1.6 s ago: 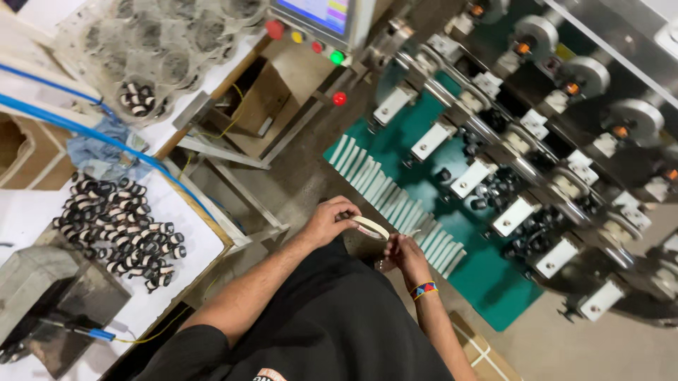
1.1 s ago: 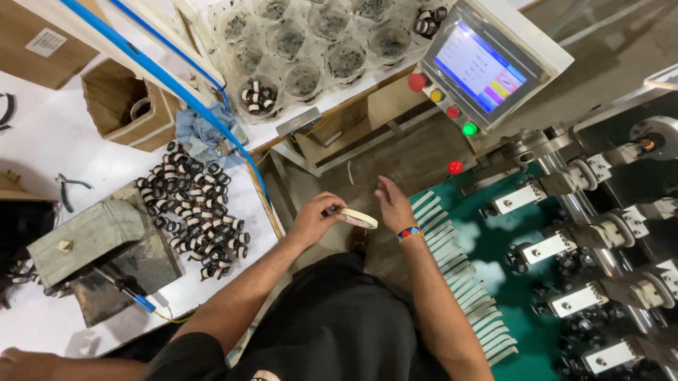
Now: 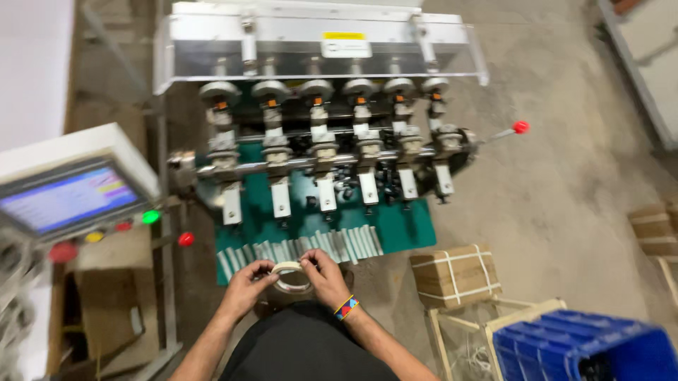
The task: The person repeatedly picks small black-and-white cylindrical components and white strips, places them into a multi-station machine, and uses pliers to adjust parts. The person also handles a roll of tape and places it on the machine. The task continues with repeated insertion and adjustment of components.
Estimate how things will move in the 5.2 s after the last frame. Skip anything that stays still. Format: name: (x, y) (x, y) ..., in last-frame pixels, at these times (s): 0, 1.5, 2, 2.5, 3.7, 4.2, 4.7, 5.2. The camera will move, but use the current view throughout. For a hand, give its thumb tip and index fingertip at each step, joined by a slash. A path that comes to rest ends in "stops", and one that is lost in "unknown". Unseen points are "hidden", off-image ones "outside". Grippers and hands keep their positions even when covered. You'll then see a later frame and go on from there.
roll of masking tape: (291, 277) (256, 216) stops
left hand: (278, 275)/(278, 266) (255, 208)/(251, 211) (253, 204)/(245, 206) (231, 255)/(239, 259) (163, 205)/(160, 222) (168, 209)/(181, 221) (169, 215)/(175, 222) (131, 229)/(163, 230)
right hand: (303, 261)/(302, 260) outside outside (412, 308)/(422, 310) (467, 132)/(479, 125) (458, 138)/(472, 148) (455, 155)/(465, 163) (447, 168)/(454, 171)

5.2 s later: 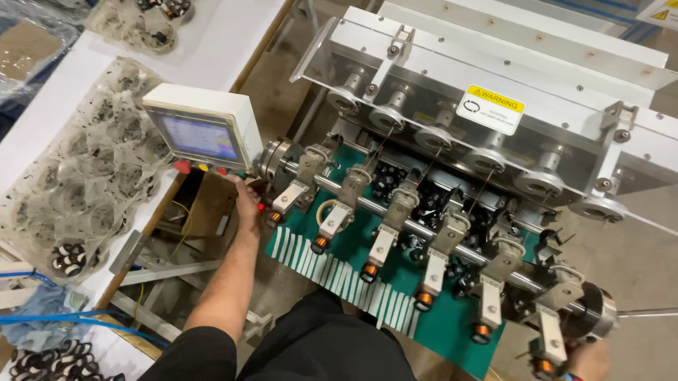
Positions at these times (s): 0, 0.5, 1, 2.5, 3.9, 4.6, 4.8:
black-handled scissors: hidden hidden hidden (380, 302) (351, 315) outside outside
left hand: (238, 172)/(260, 185) (234, 167)/(262, 179) (310, 316)/(312, 329) (271, 317)/(272, 320) (280, 293)/(279, 296) (342, 323)/(342, 327) (430, 314)/(423, 322)
right hand: (583, 307)/(593, 317) (578, 280)/(589, 279) (450, 335)/(456, 327) (377, 313)/(387, 299) (351, 326)/(359, 312) outside outside

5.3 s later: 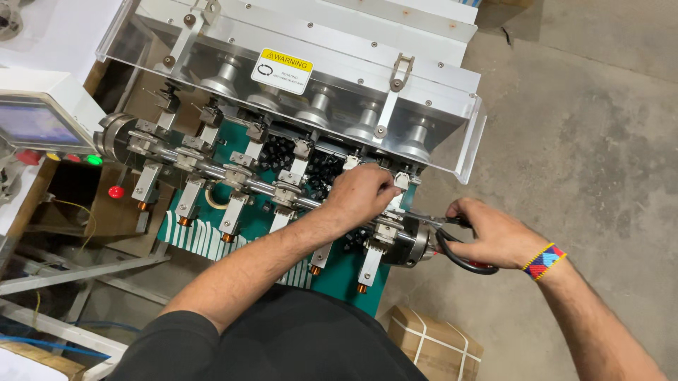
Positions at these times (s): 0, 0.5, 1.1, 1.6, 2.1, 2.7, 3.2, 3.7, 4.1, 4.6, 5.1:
black-handled scissors: (450, 233) (435, 232) (375, 216) (371, 226) (314, 192) (265, 174) (215, 165) (198, 171) (175, 144) hidden hidden
left hand: (399, 192)/(387, 192) (406, 198)/(392, 196) (362, 183)/(347, 183) (346, 181)/(335, 179) (318, 166)/(308, 165) (284, 151)/(276, 151) (244, 145)/(230, 145) (238, 144)/(226, 144) (206, 127)/(193, 129) (210, 121)/(205, 122) (172, 138)/(173, 139)
right hand: (440, 244)/(453, 217) (426, 240)/(439, 221) (377, 234)/(391, 201) (385, 246)/(397, 210) (331, 214)/(341, 183) (288, 200)/(302, 167) (240, 196)/(267, 157) (236, 201)/(258, 171) (204, 173)/(228, 141) (241, 210)/(250, 189) (318, 210)/(328, 200)

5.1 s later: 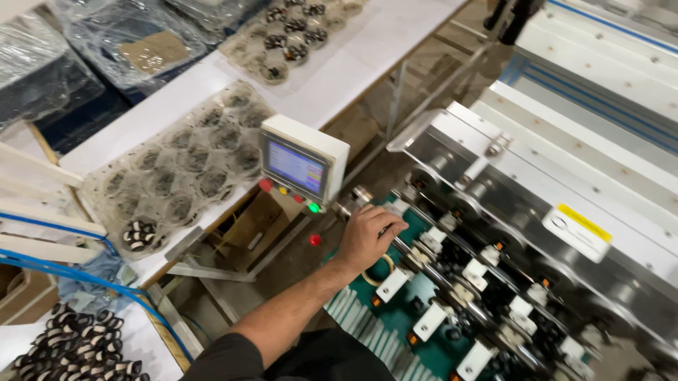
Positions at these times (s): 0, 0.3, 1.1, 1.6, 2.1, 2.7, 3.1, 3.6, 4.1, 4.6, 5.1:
left hand: (407, 230)/(402, 229) outside outside outside outside outside outside/(403, 374) outside/(388, 369) outside outside/(419, 368) outside
right hand: (467, 334)/(480, 328) (515, 375)/(528, 374) outside outside outside outside outside outside/(454, 374) outside outside outside

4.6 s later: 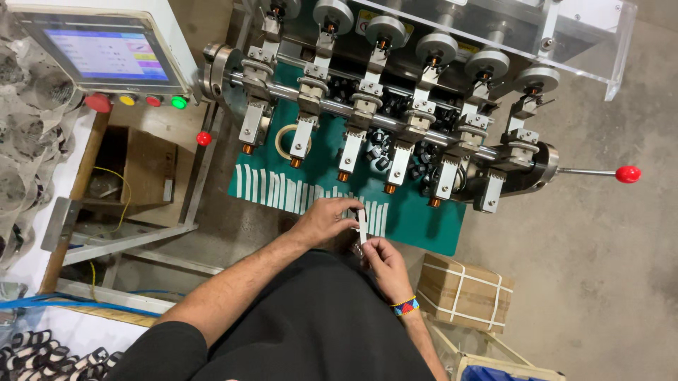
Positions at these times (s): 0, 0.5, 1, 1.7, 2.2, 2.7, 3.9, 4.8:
black bobbin with copper coil: (358, 215) (344, 229) (343, 232) (427, 227) stops
black bobbin with copper coil: (435, 202) (435, 202) (435, 202) (435, 202) (417, 199) (377, 235) (361, 218) (365, 218)
white tape strip: (362, 226) (350, 232) (341, 230) hidden hidden hidden hidden hidden
left hand: (355, 223)/(359, 204) (335, 233)/(350, 229) (334, 235)/(353, 210) (434, 201)/(429, 175) (401, 219)/(407, 209) (374, 241)/(375, 229) (354, 224)/(359, 211) (362, 230)/(360, 201)
right hand: (366, 243)/(363, 244) (359, 229)/(362, 227) (344, 242)/(349, 225) (414, 219)/(427, 216) (411, 234)/(410, 228) (383, 230)/(373, 246) (359, 244)/(350, 253) (378, 197)/(380, 195)

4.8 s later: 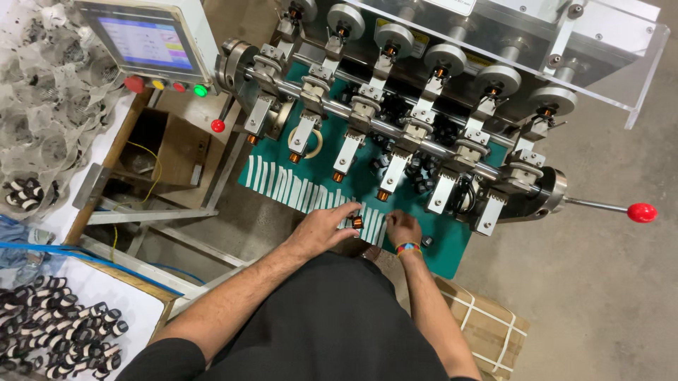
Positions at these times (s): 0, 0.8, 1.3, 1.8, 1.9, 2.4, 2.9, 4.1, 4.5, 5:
black bobbin with copper coil: (357, 221) (345, 210) (335, 226) (327, 227) (330, 227) (417, 265) hidden (432, 243) stops
black bobbin with copper coil: (382, 196) (382, 196) (382, 196) (382, 196) (382, 196) (382, 196) (382, 196) (332, 231) (323, 220) (355, 215)
white tape strip: (382, 231) (353, 230) (341, 229) (332, 229) (334, 229) hidden hidden hidden hidden hidden
left hand: (357, 235)/(360, 206) (349, 227)/(355, 210) (333, 224)/(344, 228) (332, 241)/(350, 212) (334, 241)/(352, 213) (382, 219)/(381, 208) (393, 222)/(399, 215) (328, 242)/(346, 229) (330, 235)/(344, 219) (356, 227)/(361, 210)
right hand: (384, 206)/(387, 204) (357, 252)/(354, 254) (350, 232)/(352, 226) (348, 229)/(352, 227) (348, 231)/(351, 226) (414, 259)/(421, 257) (402, 236)/(412, 226) (360, 232)/(344, 255) (339, 245)/(342, 243) (344, 238)/(338, 248)

